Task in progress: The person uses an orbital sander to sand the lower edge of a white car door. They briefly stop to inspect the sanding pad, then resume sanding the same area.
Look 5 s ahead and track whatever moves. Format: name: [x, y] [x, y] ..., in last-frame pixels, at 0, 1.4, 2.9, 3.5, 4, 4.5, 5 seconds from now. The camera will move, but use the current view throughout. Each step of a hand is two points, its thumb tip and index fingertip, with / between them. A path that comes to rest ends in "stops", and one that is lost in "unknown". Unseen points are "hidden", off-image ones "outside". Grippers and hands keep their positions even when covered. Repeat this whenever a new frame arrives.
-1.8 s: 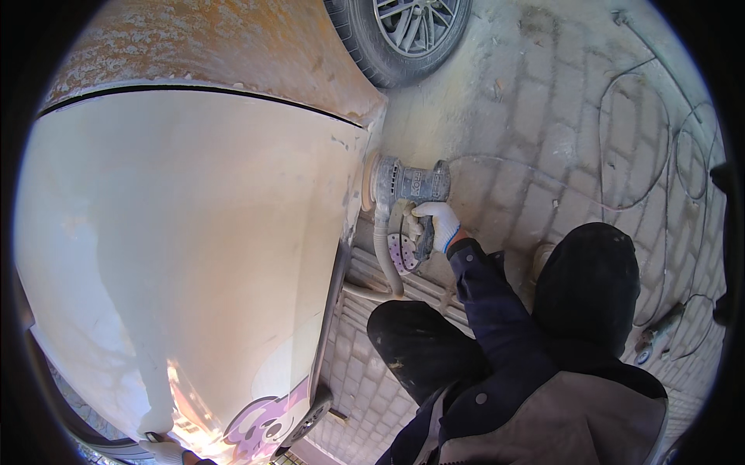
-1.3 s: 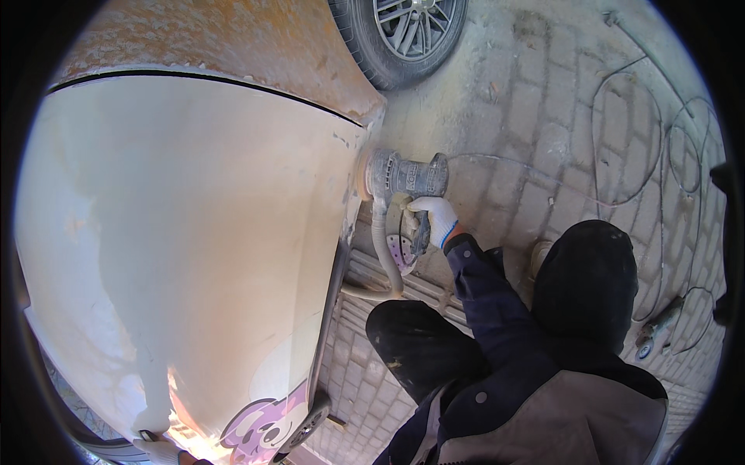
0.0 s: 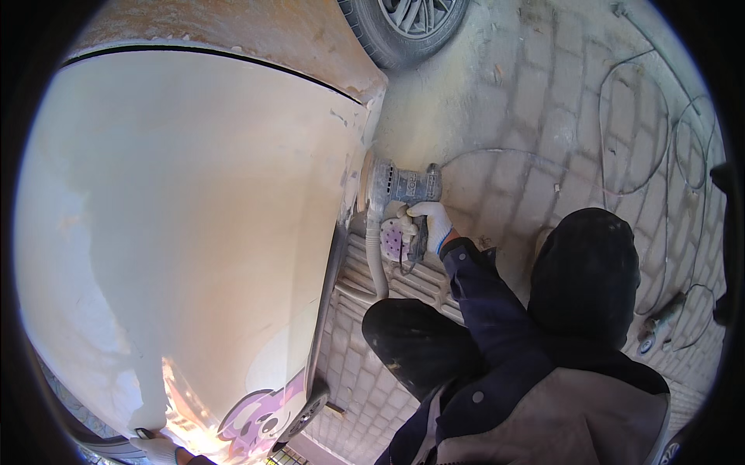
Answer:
gray orbital sander: [400, 186] [399, 178] [394, 207] [405, 223] [392, 209] stops
right hand: [413, 210]/[403, 215] [409, 206]/[400, 211] [404, 230]/[401, 235] [413, 237]/[407, 241] [405, 234]/[396, 236] stops

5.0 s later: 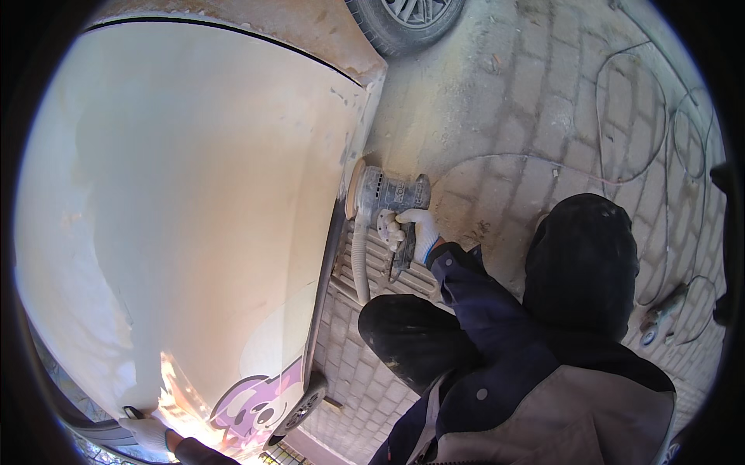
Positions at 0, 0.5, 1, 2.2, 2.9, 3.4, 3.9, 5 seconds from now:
gray orbital sander: [389, 193] [392, 187] [395, 180] [395, 177] [393, 184] [392, 182] [390, 191] [384, 210]
right hand: [402, 215]/[392, 218] [404, 209]/[394, 212] [406, 205]/[397, 209] [408, 201]/[398, 206] [406, 200]/[398, 207] [406, 201]/[396, 206] [403, 210]/[396, 212] [397, 232]/[389, 232]

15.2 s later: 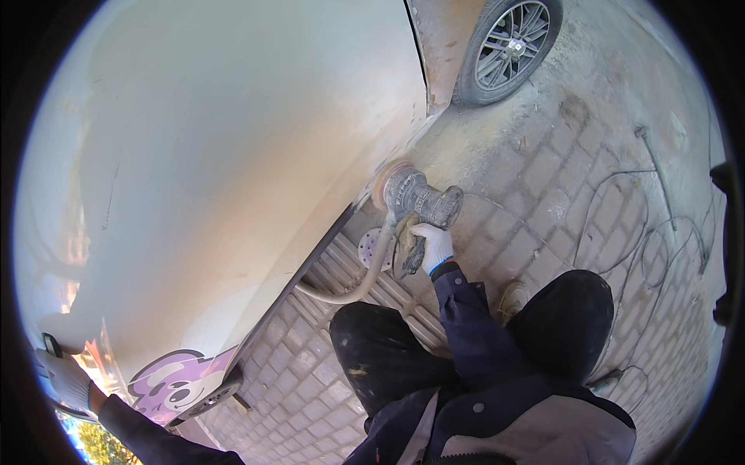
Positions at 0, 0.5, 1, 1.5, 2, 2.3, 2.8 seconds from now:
gray orbital sander: [419, 198] [420, 192] [425, 183] [428, 179] stops
right hand: [416, 223]/[413, 221] [417, 220]/[415, 221] [420, 215]/[415, 216] [426, 208]/[419, 207] [427, 207]/[421, 207] [431, 207]/[424, 207] [434, 203]/[426, 203]

